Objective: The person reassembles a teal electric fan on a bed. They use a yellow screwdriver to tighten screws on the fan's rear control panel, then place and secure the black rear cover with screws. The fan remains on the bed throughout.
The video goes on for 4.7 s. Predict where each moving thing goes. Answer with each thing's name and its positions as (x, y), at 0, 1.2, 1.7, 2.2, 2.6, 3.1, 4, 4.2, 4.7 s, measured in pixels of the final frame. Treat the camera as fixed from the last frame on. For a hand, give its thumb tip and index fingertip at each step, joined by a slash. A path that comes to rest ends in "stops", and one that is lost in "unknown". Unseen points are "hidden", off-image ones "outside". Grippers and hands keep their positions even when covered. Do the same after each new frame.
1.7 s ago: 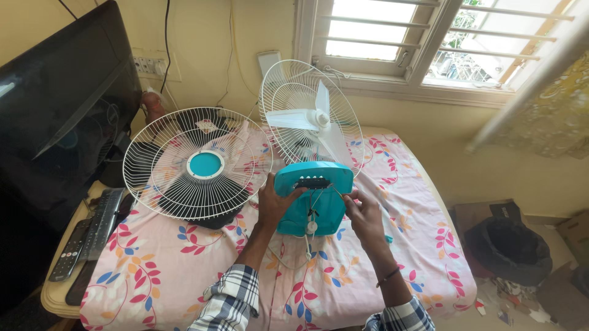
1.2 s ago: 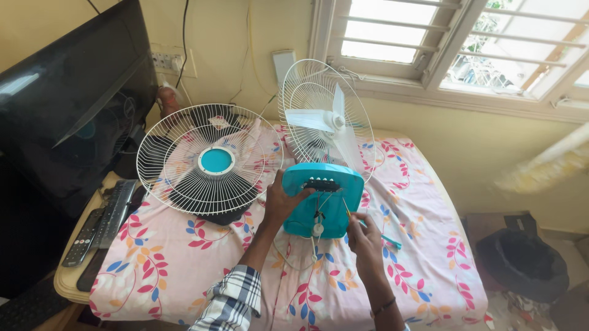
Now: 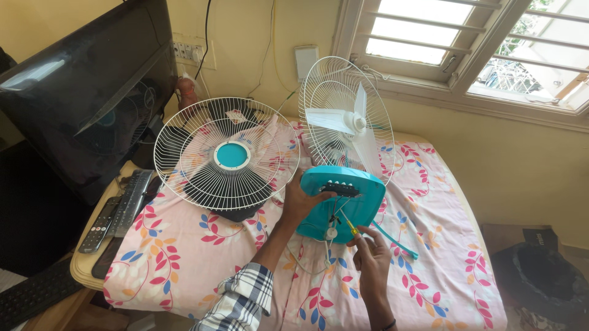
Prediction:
yellow screwdriver: (354, 231) (331, 208) (326, 207) (329, 215) (330, 218) (331, 210) (330, 216) (331, 216) (330, 209)
right hand: (359, 236)/(357, 229) (332, 223)/(335, 207) (332, 231)/(330, 206) (331, 215)/(326, 209) (331, 220)/(333, 218) (336, 226)/(335, 212) (336, 212)/(334, 212) (325, 217)/(332, 212) (333, 229)/(332, 209)

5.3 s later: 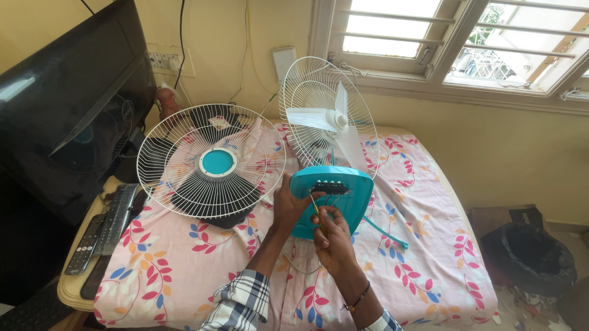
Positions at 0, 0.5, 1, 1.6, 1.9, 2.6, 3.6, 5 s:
right hand: (326, 210)/(322, 210) (316, 211)/(320, 210) (321, 226)/(318, 200) (328, 207)/(322, 205) (327, 207)/(322, 212) (319, 225)/(316, 202) (319, 220)/(321, 211) (319, 206)/(321, 203)

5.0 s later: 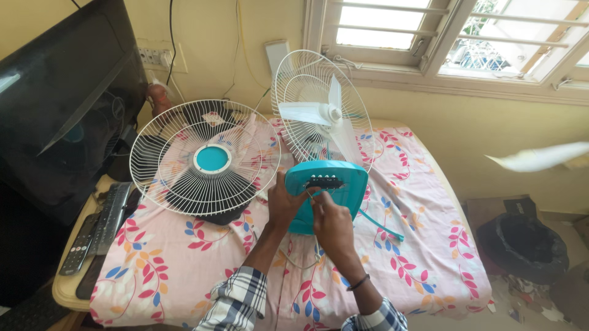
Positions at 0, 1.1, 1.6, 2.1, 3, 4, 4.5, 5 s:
yellow screwdriver: (313, 200) (321, 212) (309, 203) (311, 201) (321, 212) (314, 202) (314, 208) (315, 201)
left hand: (318, 188)/(293, 177) (318, 190)/(291, 162) (317, 187)/(297, 177) stops
right hand: (314, 203)/(315, 200) (317, 216)/(316, 208) (316, 224)/(312, 198) (316, 211)/(314, 200) (317, 212)/(319, 204) (316, 206)/(312, 203) (323, 204)/(317, 209) (319, 216)/(318, 200)

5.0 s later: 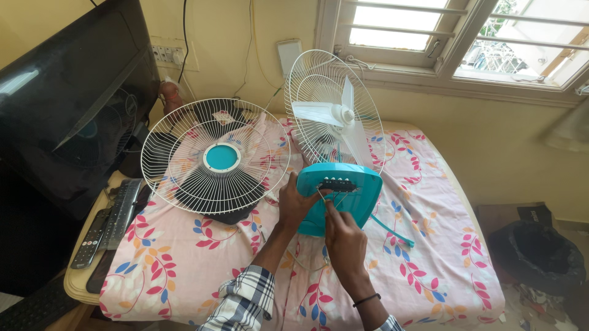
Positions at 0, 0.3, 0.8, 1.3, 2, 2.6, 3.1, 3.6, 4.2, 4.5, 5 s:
yellow screwdriver: (325, 201) (325, 211) (325, 202) (328, 213) (324, 203) (323, 200) (324, 210) (372, 225) (365, 234) (361, 239) (338, 242)
left hand: (329, 190)/(308, 181) (330, 191)/(307, 182) (331, 191)/(307, 183) (330, 191)/(307, 182) (330, 191)/(306, 183) (329, 190)/(305, 182) (330, 191)/(306, 183) (324, 188)/(302, 174) (307, 194)/(298, 184) (271, 216)/(268, 208) (245, 235)/(240, 229)
right hand: (328, 217)/(329, 201) (327, 224)/(325, 199) (326, 208)/(327, 203) (330, 212)/(328, 213) (329, 224)/(326, 202) (326, 206)/(325, 202) (332, 208)/(326, 213) (370, 230)/(370, 224) (362, 238)/(360, 229) (358, 239)/(365, 232) (332, 238)/(333, 230)

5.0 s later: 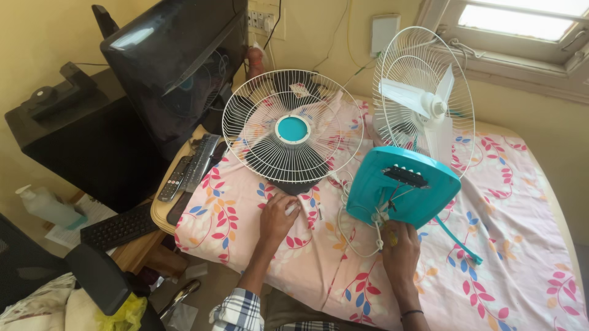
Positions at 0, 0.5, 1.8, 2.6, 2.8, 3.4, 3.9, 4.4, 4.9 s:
yellow screwdriver: (392, 236) (397, 243) (392, 234) (417, 227) (417, 225) (418, 230) (404, 237) (406, 238) hidden
white cylindrical capacitor: (380, 216) (380, 216) (380, 216) (380, 216) (380, 216) (378, 216) (379, 207) (387, 200) (401, 195)
left hand: (298, 207)/(295, 201) (296, 203)/(293, 202) (371, 215)/(376, 216) (365, 208)/(366, 200) (370, 214)/(370, 205) (384, 229)/(376, 215) (387, 217)/(376, 192) (381, 198)/(372, 184) (389, 201)/(382, 190)
right hand: (386, 231)/(389, 223) (389, 232)/(393, 226) (385, 217)/(385, 212) (409, 219)/(407, 216) (411, 219)/(408, 217) (411, 218)/(408, 218) (397, 219)/(398, 217) stops

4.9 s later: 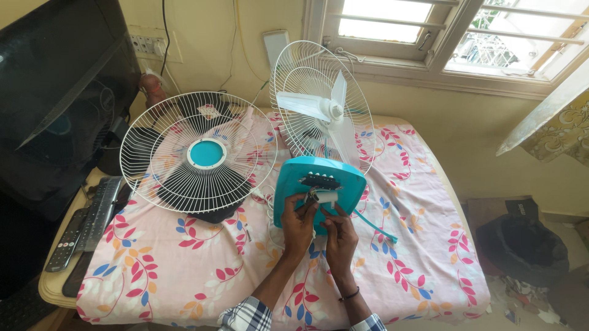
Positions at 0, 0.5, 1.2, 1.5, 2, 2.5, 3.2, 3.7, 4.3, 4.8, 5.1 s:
left hand: (315, 206)/(307, 197) (302, 207)/(306, 188) (309, 207)/(304, 191) (315, 209)/(304, 191) (312, 203)/(285, 187) (313, 204)/(272, 165) (315, 205)/(275, 172) (316, 207)/(276, 175) stops

